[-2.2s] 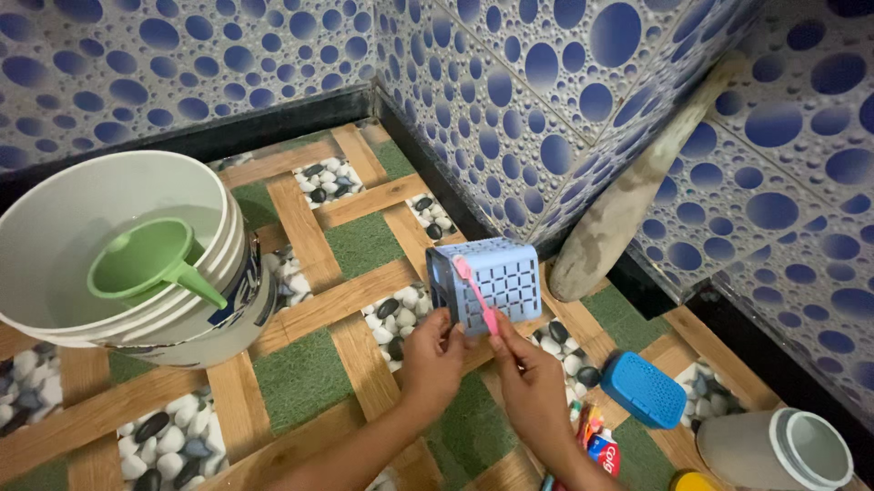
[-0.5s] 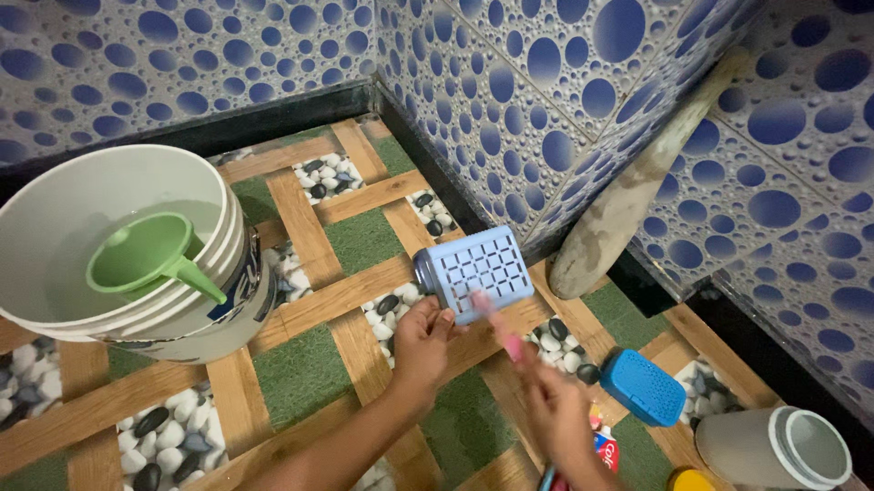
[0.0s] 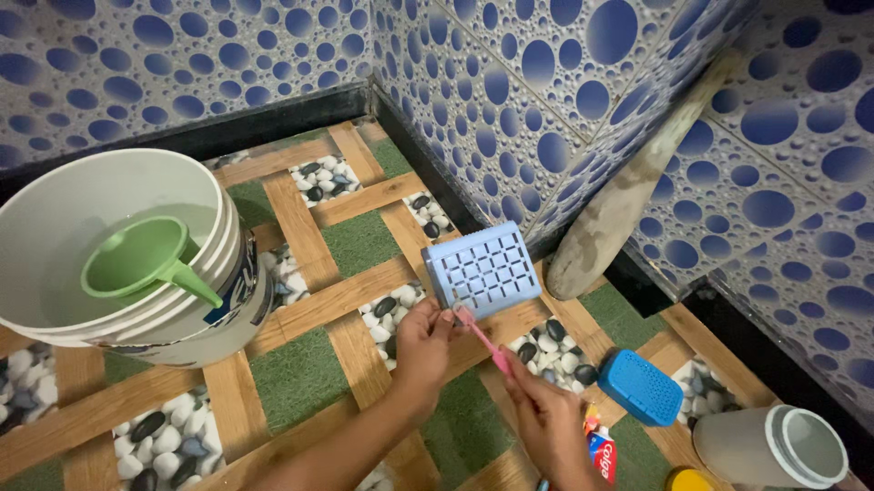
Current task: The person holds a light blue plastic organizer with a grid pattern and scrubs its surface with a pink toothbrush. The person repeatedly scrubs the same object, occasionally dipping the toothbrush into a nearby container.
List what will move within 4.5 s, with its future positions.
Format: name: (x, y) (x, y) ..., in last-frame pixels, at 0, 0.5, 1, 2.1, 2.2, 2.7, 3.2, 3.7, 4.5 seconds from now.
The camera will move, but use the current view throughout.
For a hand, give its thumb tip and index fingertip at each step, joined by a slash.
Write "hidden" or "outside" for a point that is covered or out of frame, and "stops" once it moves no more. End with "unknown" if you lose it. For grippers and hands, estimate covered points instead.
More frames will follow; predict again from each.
light blue plastic grid organizer: (483, 273) (484, 272) (475, 275) (502, 304) (502, 305) (477, 289) (467, 281) (470, 296) (473, 292)
pink toothbrush: (501, 360) (505, 364) (568, 330) (568, 336) (567, 336) (575, 326) (515, 357) (530, 347) (527, 355)
left hand: (450, 306)/(464, 302) (450, 307)/(465, 303) (441, 308)/(452, 300) (475, 346)/(471, 307) (489, 331)/(481, 300) (449, 303)/(462, 301) (440, 311)/(454, 301) (443, 310)/(457, 304) (441, 302)/(454, 294)
right hand: (512, 383)/(511, 351) (518, 387)/(516, 359) (571, 350)/(578, 327) (548, 348)/(544, 339) (545, 350)/(543, 340) (570, 342)/(558, 342) (525, 373)/(517, 361) (537, 370)/(538, 352) (535, 374)/(530, 362)

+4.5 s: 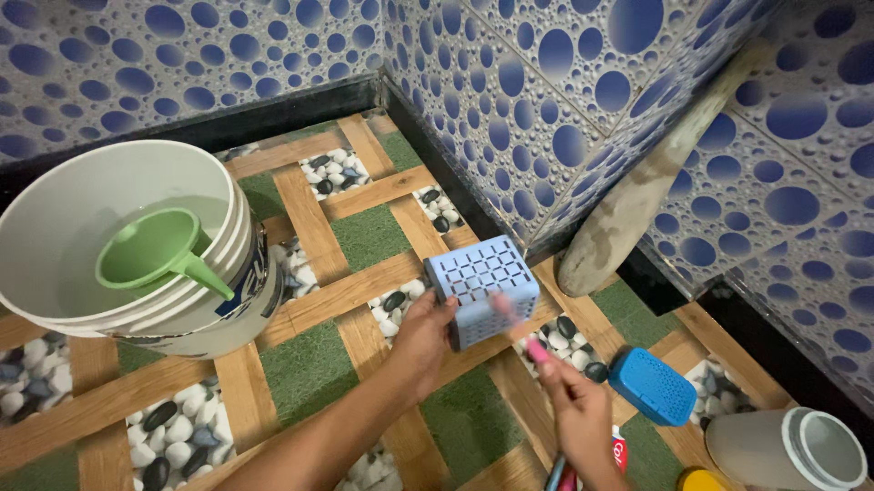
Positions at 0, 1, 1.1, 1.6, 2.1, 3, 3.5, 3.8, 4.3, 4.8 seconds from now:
pink toothbrush: (537, 352) (545, 349) (519, 365) (509, 367) (517, 363) (515, 366) (518, 364) (560, 334) (542, 349) (528, 348)
right hand: (545, 371)/(539, 359) (550, 371)/(544, 357) (529, 384)/(526, 370) (521, 387)/(521, 366) (528, 382)/(530, 364) (528, 380)/(527, 364) (533, 380)/(527, 362) (568, 362)/(555, 353) (552, 367)/(540, 370) (543, 368)/(535, 346)

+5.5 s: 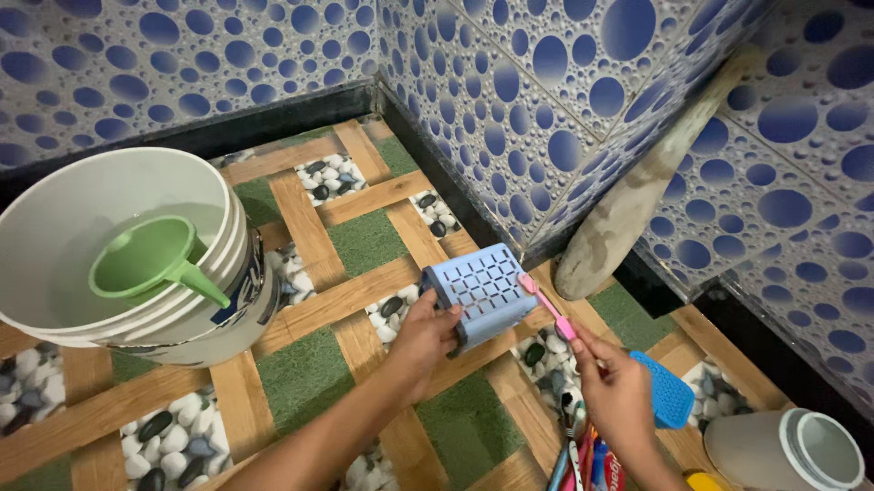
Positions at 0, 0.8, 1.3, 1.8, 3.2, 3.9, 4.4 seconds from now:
pink toothbrush: (565, 329) (549, 338) (564, 330) (554, 349) (555, 342) (546, 354) (584, 332)
left hand: (457, 307)/(460, 289) (464, 309)/(475, 300) (467, 310)/(473, 294) (463, 309)/(471, 296) (468, 308)/(477, 292) (468, 308)/(480, 297) (463, 304)/(469, 289)
right hand: (573, 345)/(573, 322) (560, 358)/(557, 343) (574, 355)/(574, 325) (566, 372)/(564, 349) (566, 365)/(566, 348) (562, 380)/(554, 352) (585, 361)/(592, 331)

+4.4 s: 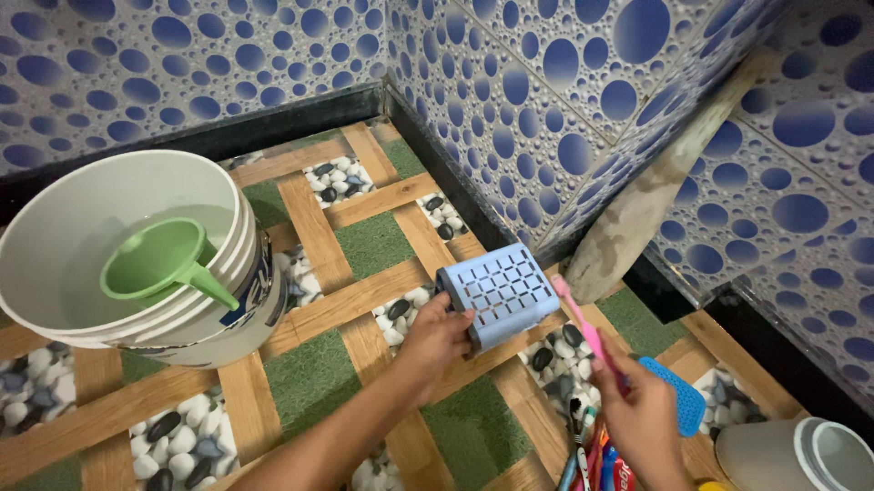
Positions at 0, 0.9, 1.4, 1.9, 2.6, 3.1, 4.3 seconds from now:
pink toothbrush: (593, 337) (570, 343) (576, 336) (561, 349) (574, 339) (557, 352) (570, 340)
right hand: (594, 366)/(601, 336) (580, 371)/(577, 355) (584, 366)/(583, 334) (571, 376)/(567, 359) (586, 373)/(583, 342) (568, 380)/(565, 348) (579, 367)/(573, 343)

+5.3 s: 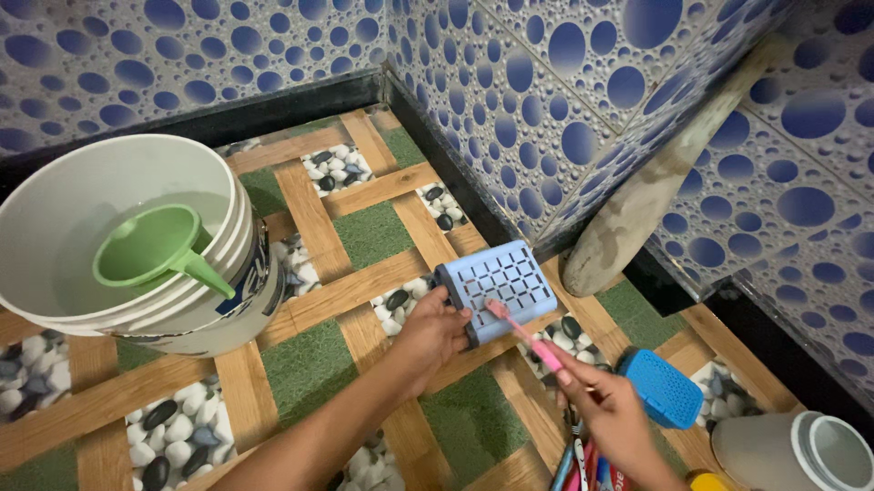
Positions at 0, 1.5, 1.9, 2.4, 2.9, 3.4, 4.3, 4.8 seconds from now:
pink toothbrush: (546, 356) (574, 327) (572, 328) (535, 353) (553, 336) (570, 325) (522, 355) (555, 332)
right hand: (561, 378)/(555, 343) (585, 353)/(581, 327) (582, 352)/(578, 326) (554, 370)/(544, 338) (569, 358)/(564, 333) (578, 355)/(575, 333) (539, 371)/(534, 344) (563, 359)/(563, 337)

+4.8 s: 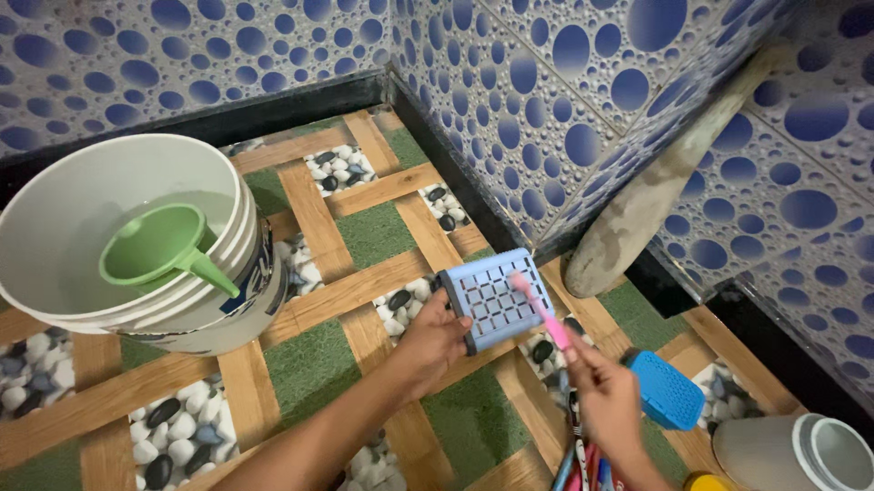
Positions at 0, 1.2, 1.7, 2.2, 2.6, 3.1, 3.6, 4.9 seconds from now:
pink toothbrush: (557, 333) (566, 325) (538, 349) (572, 328) (569, 327) (547, 339) (558, 325) (556, 340)
right hand: (565, 360)/(565, 338) (576, 352)/(573, 327) (555, 365)/(545, 335) (583, 353)/(578, 331) (580, 351)/(573, 327) (563, 358)/(554, 330) (569, 356)/(561, 335) (565, 363)/(560, 339)

